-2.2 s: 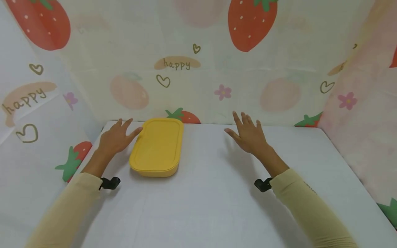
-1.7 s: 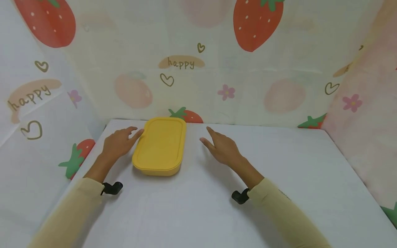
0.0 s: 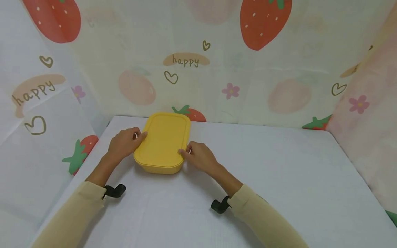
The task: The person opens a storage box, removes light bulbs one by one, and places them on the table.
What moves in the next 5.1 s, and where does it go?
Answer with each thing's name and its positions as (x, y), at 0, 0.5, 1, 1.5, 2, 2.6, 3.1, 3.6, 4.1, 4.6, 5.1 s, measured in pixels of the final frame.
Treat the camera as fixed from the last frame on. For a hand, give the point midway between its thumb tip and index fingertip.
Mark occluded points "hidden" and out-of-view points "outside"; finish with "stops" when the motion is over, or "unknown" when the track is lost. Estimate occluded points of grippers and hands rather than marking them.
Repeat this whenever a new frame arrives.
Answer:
yellow plastic box lid: (163, 140) (167, 141) (175, 149) (183, 159) (190, 170) (200, 181) (206, 189) (205, 196) (202, 200) stops
left hand: (145, 136) (148, 138) (154, 146) (160, 156) (166, 166) (175, 175) (181, 181) (180, 188) (177, 193) (176, 195) (177, 188)
right hand: (183, 152) (189, 154) (198, 163) (206, 173) (213, 183) (221, 195) (228, 203) (227, 209) (224, 211) stops

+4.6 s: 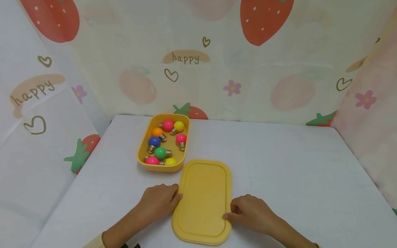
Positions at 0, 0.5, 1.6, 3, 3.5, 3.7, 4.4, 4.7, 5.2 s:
green light bulb: (161, 153) (161, 153) (161, 153) (161, 153) (160, 154) (160, 154) (160, 154) (159, 152) (164, 145)
left hand: (178, 194) (178, 187) (148, 128) (148, 127) (148, 128) stops
right hand: (224, 211) (225, 210) (201, 174) (162, 146) (161, 150) (160, 152) (160, 152) (160, 150) (164, 144)

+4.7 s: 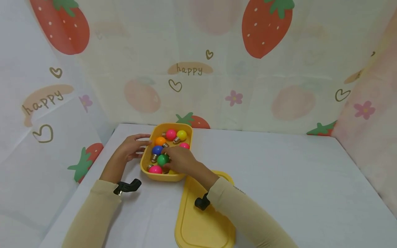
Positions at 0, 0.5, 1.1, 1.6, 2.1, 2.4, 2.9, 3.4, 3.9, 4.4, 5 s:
green light bulb: (163, 160) (167, 152) (180, 144) (194, 139) (209, 137) (214, 142) (218, 145) stops
right hand: (163, 158) (167, 152) (179, 144) (192, 137) (206, 136) (211, 140) (215, 143) stops

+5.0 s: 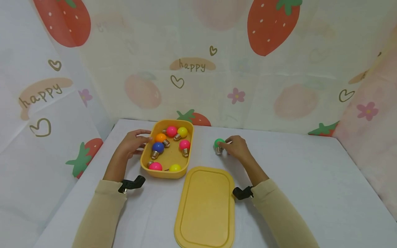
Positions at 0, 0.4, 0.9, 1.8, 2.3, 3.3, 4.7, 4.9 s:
pink light bulb: (156, 166) (156, 166) (156, 166) (156, 166) (156, 166) (154, 166) (163, 160) (166, 158)
right hand: (218, 141) (218, 135) (203, 134) (167, 150) (161, 155) (155, 164) (161, 158) (164, 156)

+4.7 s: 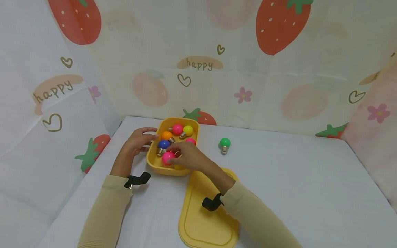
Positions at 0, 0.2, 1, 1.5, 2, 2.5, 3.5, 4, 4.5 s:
pink light bulb: (168, 158) (171, 156) (187, 155) (196, 151) (205, 145) (216, 140) (235, 136) (238, 141) (237, 146)
right hand: (167, 155) (169, 154) (185, 152) (194, 149) (202, 143) (213, 138) (231, 135) (234, 139) (234, 143)

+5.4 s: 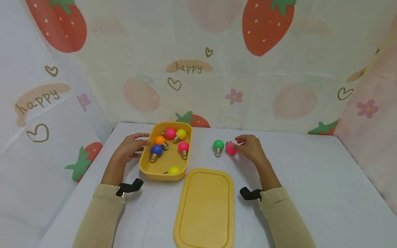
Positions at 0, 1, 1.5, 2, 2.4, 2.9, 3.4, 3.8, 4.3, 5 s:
right hand: (229, 142) (210, 137) (192, 141) (180, 147) (173, 155) (170, 162) (171, 167) (171, 167) (169, 166) (167, 164)

